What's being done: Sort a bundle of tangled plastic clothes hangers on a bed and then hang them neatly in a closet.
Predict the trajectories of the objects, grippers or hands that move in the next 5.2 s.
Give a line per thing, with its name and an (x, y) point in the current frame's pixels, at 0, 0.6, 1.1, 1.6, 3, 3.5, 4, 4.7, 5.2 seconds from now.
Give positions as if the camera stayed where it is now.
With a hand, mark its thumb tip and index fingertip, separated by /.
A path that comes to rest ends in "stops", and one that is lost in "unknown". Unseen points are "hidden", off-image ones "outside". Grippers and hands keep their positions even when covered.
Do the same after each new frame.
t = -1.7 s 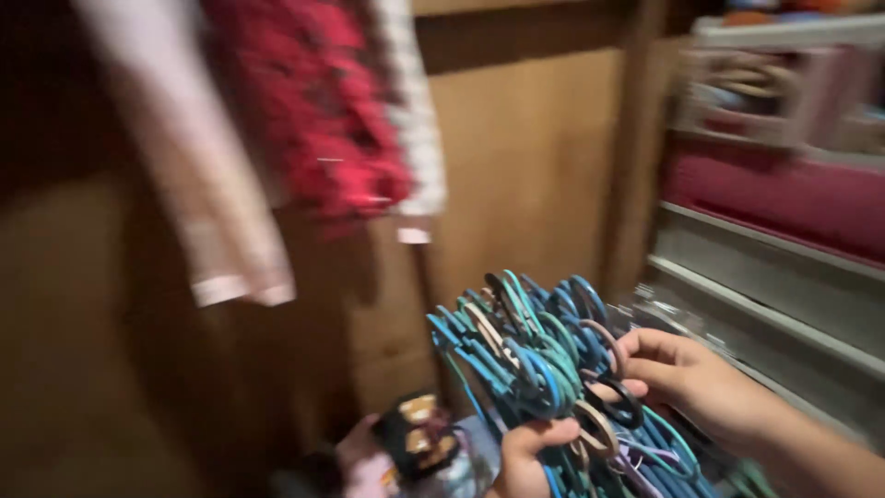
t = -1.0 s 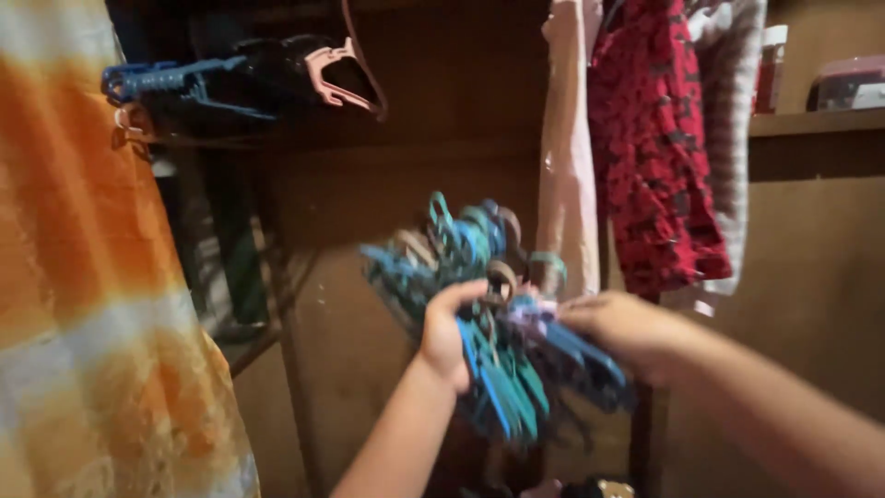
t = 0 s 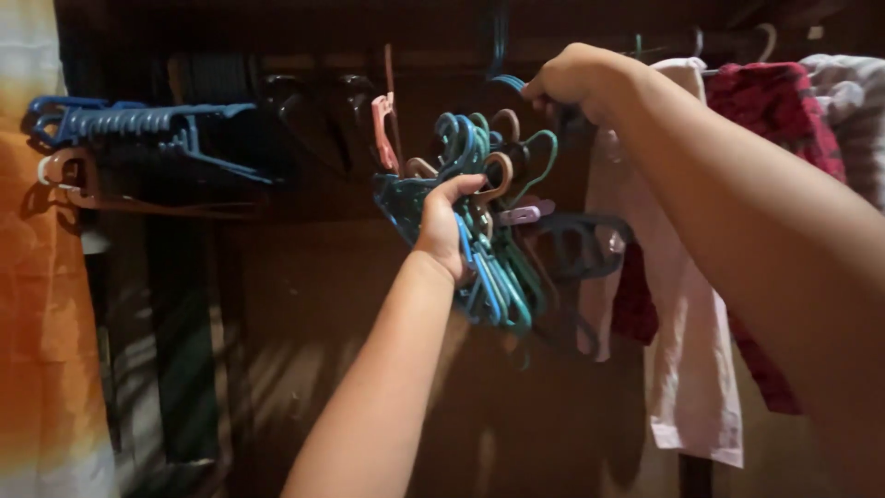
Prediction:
bundle of plastic hangers: (467, 235) (448, 235) (433, 251) (400, 295) (408, 272) (386, 268) (385, 271) (380, 275) (387, 279)
blue plastic hangers: (514, 94) (507, 106) (513, 87) (365, 83) (248, 92) stops
blue plastic hangers: hidden hidden hidden hidden (495, 255) (474, 128) (474, 74) (449, 85) (323, 85)
green wire hanger with purple clothespin: (517, 221) (493, 223) (473, 231) (432, 278) (453, 256) (421, 248) (421, 248) (417, 257) (422, 263)
tan plastic hanger: (484, 208) (463, 208) (441, 221) hidden (431, 240) (394, 237) (392, 239) (392, 244) (393, 252)
pink plastic hangers: (384, 130) (384, 130) (384, 130) (361, 123) (217, 88) stops
black plastic hangers: (318, 111) (318, 111) (318, 111) (326, 82) (182, 84) stops
left hand: (478, 179)/(504, 180) (454, 181)/(495, 177) (430, 194)/(462, 196) (397, 250)/(443, 261) (416, 226)/(446, 238) (383, 224)/(407, 230) (381, 224)/(410, 220) (382, 229)/(431, 234) (381, 238)/(412, 242)
right hand: (521, 92)/(537, 109) (546, 114)/(555, 116) (559, 84)/(541, 69) (373, 138)/(396, 108) (508, 270)/(499, 243) (534, 147)/(526, 126) (538, 71)/(542, 71) (468, 72)/(460, 60) (341, 86)/(344, 83)

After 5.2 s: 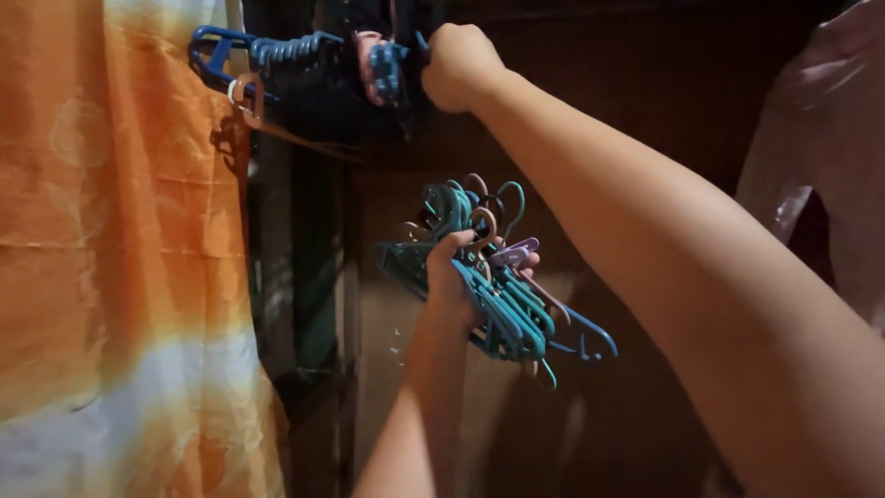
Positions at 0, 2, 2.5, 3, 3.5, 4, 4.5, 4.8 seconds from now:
bundle of plastic hangers: (470, 277) (471, 286) (503, 300) (514, 318) (533, 319) (501, 243) (474, 207) (464, 197)
blue plastic hangers: (419, 69) (379, 139) stops
blue plastic hanger: (574, 326) (594, 92) (445, 87) (431, 100) (413, 116) (390, 137) stops
mauve plastic hanger: (528, 281) (558, 287) (573, 306) (586, 328) (615, 280) (613, 93) (615, 85) (601, 128)
green wire hanger with purple clothespin: (509, 263) (510, 262) (541, 281) (551, 297) (569, 301) (541, 218) (519, 187) (514, 179)
tan plastic hanger: (478, 249) (482, 252) (516, 273) (530, 289) (537, 289) (509, 210) (491, 178) (486, 173)
left hand: (467, 233)/(499, 239) (476, 233)/(507, 235) (512, 255)/(537, 263) (525, 274)/(555, 278) (532, 270)/(568, 275) (505, 190)/(532, 194) (487, 154)/(533, 168) (482, 152)/(527, 160)
right hand: (435, 70)/(438, 67) (623, 62)/(628, 57) (450, 78)/(461, 76) (579, 252)/(599, 262) (685, 291)/(682, 318) (641, 63)/(654, 81) (648, 79)/(666, 71) (601, 82)/(621, 73)

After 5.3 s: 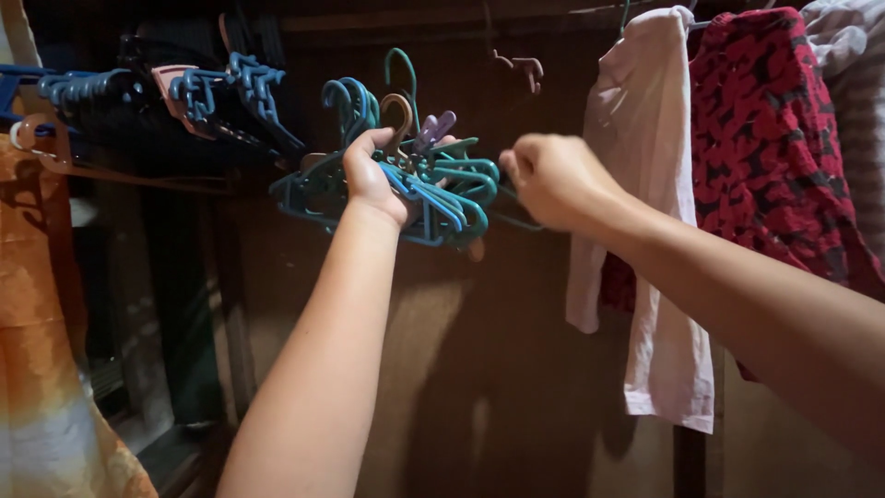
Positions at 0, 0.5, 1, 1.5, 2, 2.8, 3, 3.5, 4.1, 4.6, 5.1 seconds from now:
bundle of plastic hangers: (390, 183) (388, 189) (387, 190) (388, 210) (388, 211) (381, 204) (379, 201) (390, 191) (384, 192) (381, 206) (377, 214)
black plastic hanger: (484, 173) (463, 44) (496, 52) hidden hidden hidden hidden hidden hidden hidden hidden
green wire hanger with purple clothespin: (426, 144) (429, 153) (426, 156) (428, 196) (458, 131) (463, 50) (484, 48) (477, 122) stops
green plastic hanger: hidden hidden hidden hidden hidden hidden (423, 149) (440, 147) (455, 58) (411, 79) (428, 77)
tan plastic hanger: (394, 149) (393, 159) (396, 160) (405, 181) (398, 187) (397, 176) (397, 175) (412, 168) (406, 168) (398, 177) (398, 181)
left hand: (388, 127)/(433, 124) (387, 140)/(428, 133) (386, 141)/(431, 137) (398, 165)/(432, 169) (390, 164)/(421, 168) (388, 154)/(421, 158) (388, 152)/(418, 157) (404, 143)/(437, 154) (398, 145)/(426, 155) (383, 155)/(403, 162) (392, 160)/(422, 169)
right hand: (502, 157)/(518, 181) (522, 21)/(541, 51) (539, 29)/(571, 35) (504, 254)/(515, 275) (502, 147)/(511, 158) (504, 24)/(514, 26) (520, 25)/(542, 20) (477, 106)/(501, 88) (506, 27)/(533, 48) (447, 46)/(465, 54) unknown

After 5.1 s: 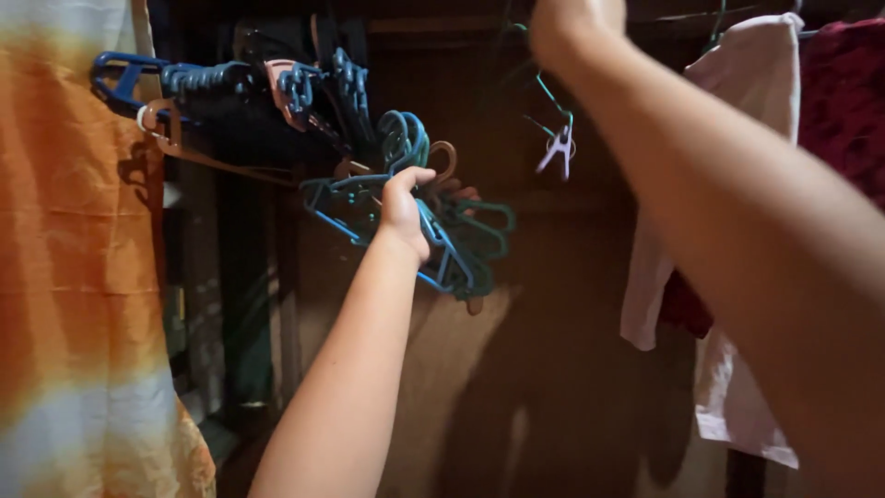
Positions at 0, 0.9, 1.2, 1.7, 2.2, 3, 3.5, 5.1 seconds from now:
bundle of plastic hangers: (412, 221) (430, 217) (417, 218) (404, 243) (406, 241) (383, 224) (390, 235) (388, 236)
green plastic hanger: (476, 89) (522, 81) stops
teal plastic hanger: (477, 214) (480, 214) (462, 135) (515, 87) (541, 65) (486, 95) stops
teal plastic hanger: hidden hidden (481, 239) (468, 259) (467, 256) (435, 219) (442, 184) (506, 73)
tan plastic hanger: (434, 190) (453, 184) (442, 189) (431, 210) (431, 211) (391, 191) (401, 196) (411, 201)
left hand: (430, 170)/(458, 179) (448, 164)/(471, 171) (436, 169)/(465, 175) (425, 192)/(455, 200) (425, 192)/(450, 204) (377, 171)/(411, 168) (388, 177)/(430, 171) (406, 186)/(446, 185)

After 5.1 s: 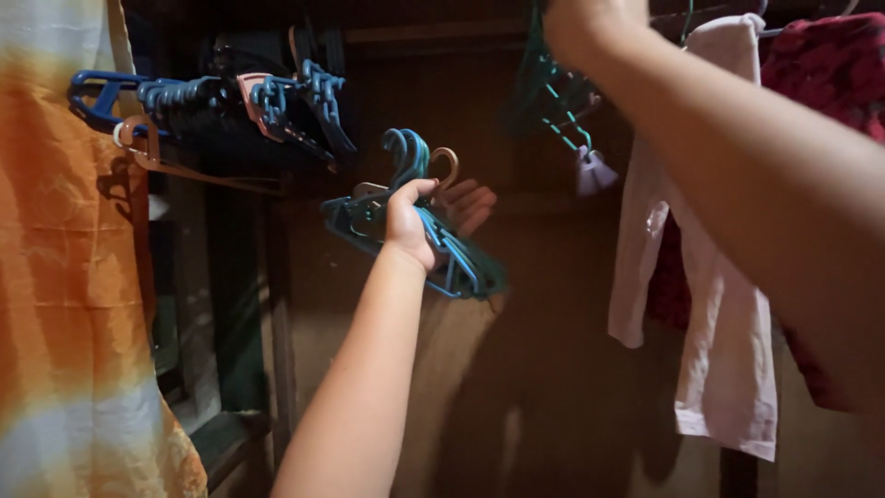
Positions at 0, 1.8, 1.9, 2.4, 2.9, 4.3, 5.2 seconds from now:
bundle of plastic hangers: (415, 232) (424, 227) (432, 219) (415, 217) (420, 224) (431, 234) (478, 226)
tan plastic hanger: (437, 196) (443, 198) (454, 186) (423, 169) (502, 31) hidden (490, 55)
left hand: (431, 181)/(471, 179) (440, 175)/(467, 181) (445, 162)/(475, 165) (414, 160)/(456, 138) (431, 184)/(464, 170) (449, 196)/(487, 190) (461, 197)/(453, 210)
right hand: (562, 21)/(565, 21) (568, 64)/(563, 59) (535, 195)/(547, 207) (511, 193)/(524, 206) (575, 15)/(580, 8) unknown

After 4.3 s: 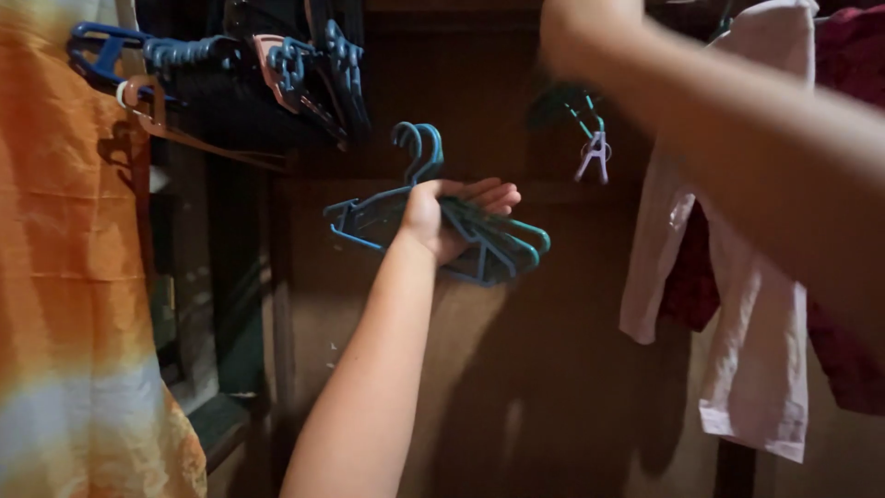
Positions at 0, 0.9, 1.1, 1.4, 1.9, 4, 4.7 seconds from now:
bundle of plastic hangers: (440, 221) (489, 215) (475, 221) (477, 220) (450, 214) (438, 196) (435, 196)
teal plastic hanger: hidden hidden hidden (498, 223) (501, 209) hidden (541, 24)
left hand: (461, 183)/(499, 178) (473, 185)/(462, 197) (491, 176)/(453, 193) (478, 160)/(476, 173) (433, 136)/(455, 138) (417, 113)/(432, 122) (410, 108)/(427, 119)

